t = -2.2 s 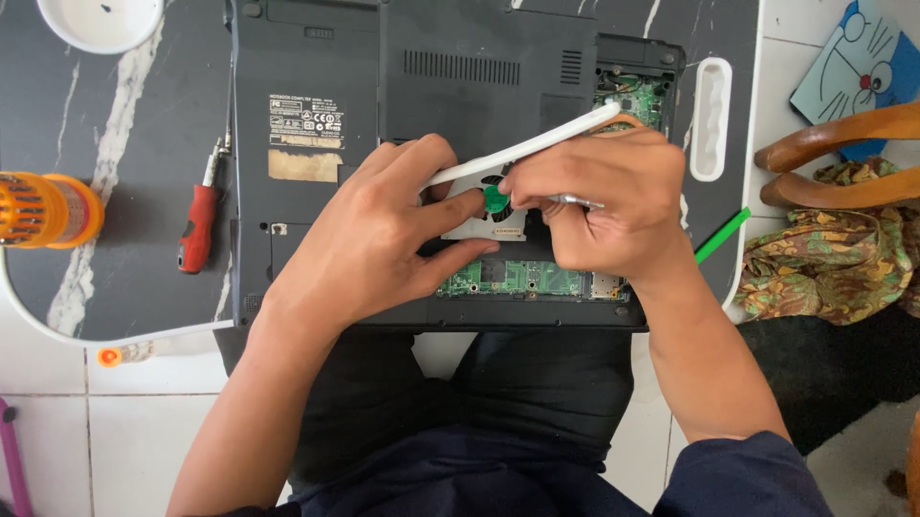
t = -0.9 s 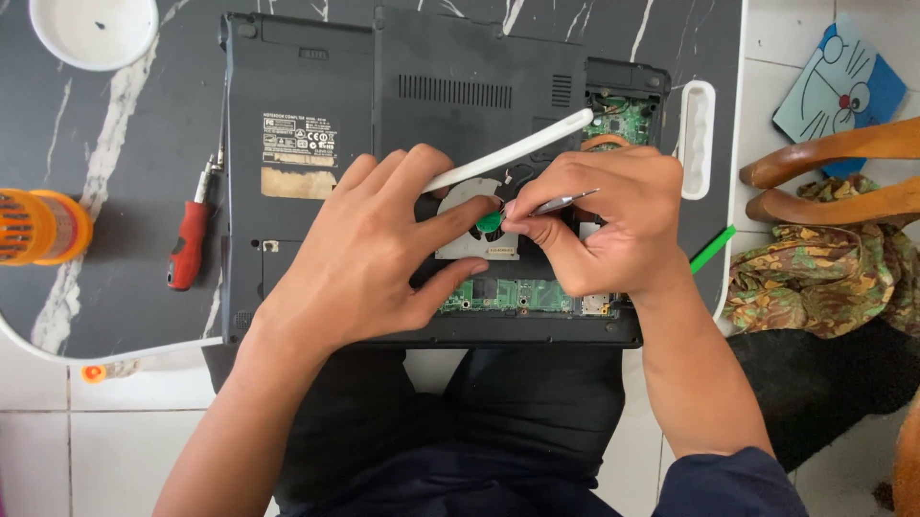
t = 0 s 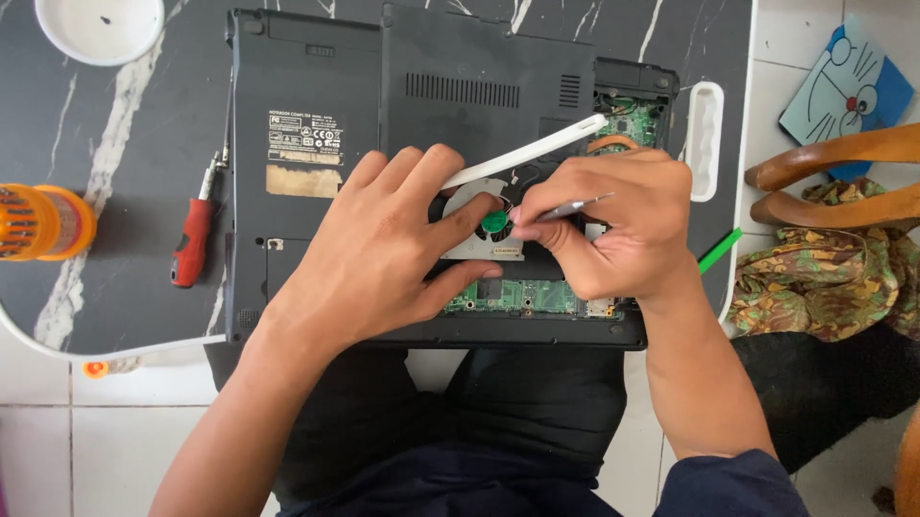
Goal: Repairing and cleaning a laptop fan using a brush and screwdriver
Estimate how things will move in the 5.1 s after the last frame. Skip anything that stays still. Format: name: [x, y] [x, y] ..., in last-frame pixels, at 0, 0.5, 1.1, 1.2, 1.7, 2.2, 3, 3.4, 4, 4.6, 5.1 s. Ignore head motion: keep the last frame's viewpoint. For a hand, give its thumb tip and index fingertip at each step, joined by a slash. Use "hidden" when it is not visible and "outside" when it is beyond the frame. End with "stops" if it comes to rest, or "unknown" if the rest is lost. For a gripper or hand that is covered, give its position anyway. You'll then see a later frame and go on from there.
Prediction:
thin metal pick tool: [561, 211] [558, 212] [596, 190] [583, 194] [567, 199] [579, 193] [569, 196] [566, 211] [553, 225] [544, 220] [554, 225]
right hand: [507, 205]/[521, 222] [513, 209]/[515, 229] [536, 193]/[540, 209] [527, 201]/[532, 214] [518, 200]/[518, 220] [528, 193]/[530, 212] [522, 195]/[524, 209] [510, 215]/[517, 231] [514, 209]/[510, 239] [504, 205]/[511, 229] [508, 208]/[506, 237]

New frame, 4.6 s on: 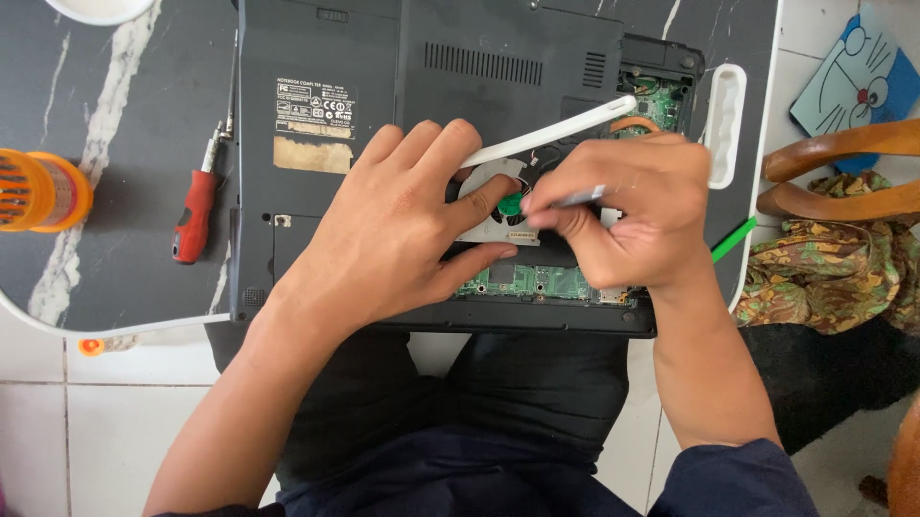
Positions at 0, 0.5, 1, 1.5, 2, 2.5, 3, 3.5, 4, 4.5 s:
thin metal pick tool: [566, 201] [576, 207] [596, 209] [581, 209] [592, 214] [580, 197] [600, 202] [586, 206] [583, 197] [578, 205]
left hand: [514, 241]/[499, 180] [512, 235]/[502, 183] [507, 241]/[501, 182] [506, 236]/[501, 180] [502, 245]/[476, 199] [502, 237]/[483, 209] stops
right hand: [525, 184]/[531, 210] [529, 188]/[526, 218] [536, 199]/[535, 220] [531, 186]/[527, 217] [540, 199]/[533, 220] [548, 179]/[536, 205] [546, 198]/[541, 209] [537, 193]/[536, 218] [529, 187]/[532, 208] [530, 189]/[526, 216]

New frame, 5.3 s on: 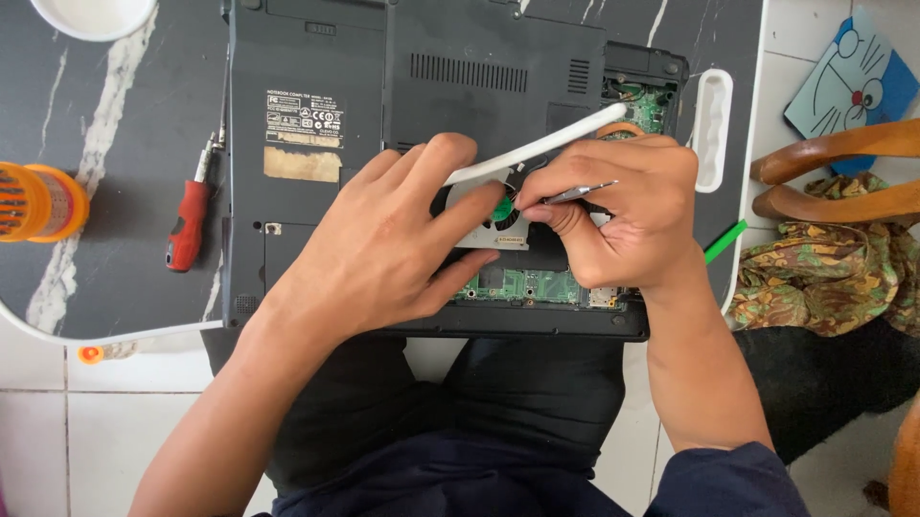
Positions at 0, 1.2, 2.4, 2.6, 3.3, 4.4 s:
thin metal pick tool: [566, 195] [577, 197] [560, 201] [571, 203] [566, 216] [563, 197]
left hand: [491, 242]/[486, 195] [490, 238]/[467, 219] [489, 237]/[461, 222] [489, 236]/[465, 220] [487, 234]/[462, 221] [487, 239]/[469, 214]
right hand: [525, 180]/[523, 206] [522, 197]/[526, 213] [514, 189]/[515, 215] [520, 190]/[518, 212] [509, 200]/[510, 221] [525, 180]/[519, 208]

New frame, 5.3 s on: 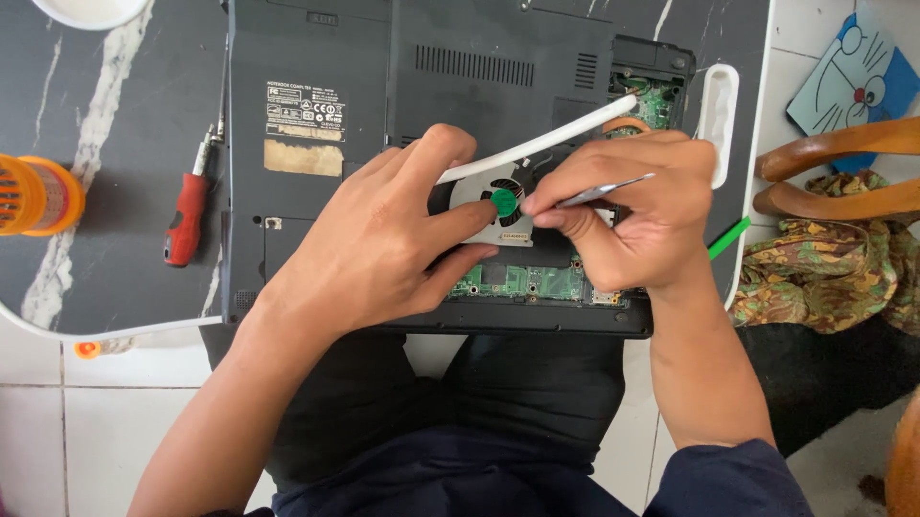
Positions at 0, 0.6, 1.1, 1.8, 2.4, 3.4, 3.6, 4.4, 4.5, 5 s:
thin metal pick tool: [588, 194] [572, 204] [595, 190] [575, 205] [572, 198] [572, 206] [591, 199] [551, 213] [566, 204] [579, 206]
right hand: [532, 192]/[533, 207] [520, 193]/[522, 211] [534, 186]/[533, 199] [517, 195]/[516, 211] [526, 189]/[526, 211] [519, 198]/[516, 214] [530, 198]/[529, 207] [523, 190]/[511, 222] [517, 185]/[517, 211] [523, 198]/[526, 214]

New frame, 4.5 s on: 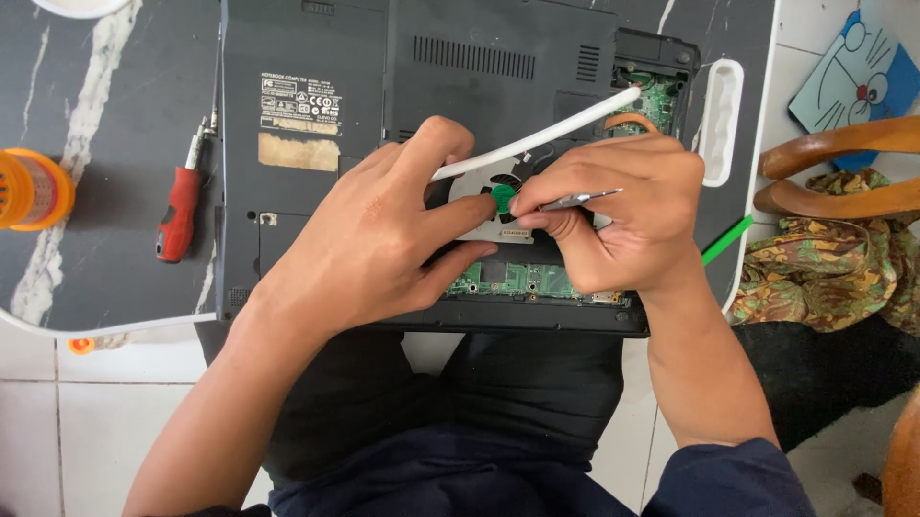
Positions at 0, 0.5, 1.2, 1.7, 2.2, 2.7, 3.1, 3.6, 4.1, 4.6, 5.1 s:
thin metal pick tool: [568, 201] [581, 203] [571, 206] [576, 198] [571, 194] [601, 186] [581, 192] [590, 190] [569, 206] [576, 186] [573, 200]
right hand: [517, 181]/[518, 208] [524, 195]/[527, 211] [528, 186]/[516, 215] [524, 181]/[522, 204] [529, 179]/[525, 205] [541, 184]/[537, 198] [527, 187]/[527, 205] [531, 189]/[529, 202] [512, 196]/[511, 214] [527, 178]/[527, 198] [526, 188]/[519, 213]

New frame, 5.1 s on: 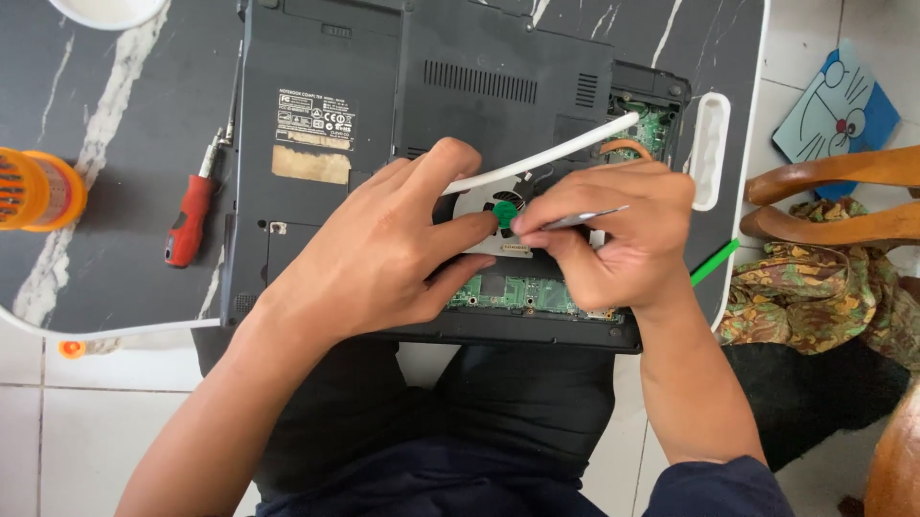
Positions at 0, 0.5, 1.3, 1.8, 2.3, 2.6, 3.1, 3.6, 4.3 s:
thin metal pick tool: [572, 220] [600, 213] [581, 212] [592, 211] [580, 216] [558, 230] [572, 221] [588, 217] [580, 209]
right hand: [527, 207]/[521, 230] [542, 205]/[536, 216] [536, 193]/[533, 220] [536, 204]/[533, 219] [526, 205]/[525, 225] [523, 206]/[512, 233] [522, 200]/[519, 227] [537, 200]/[531, 225] [528, 200]/[531, 217]

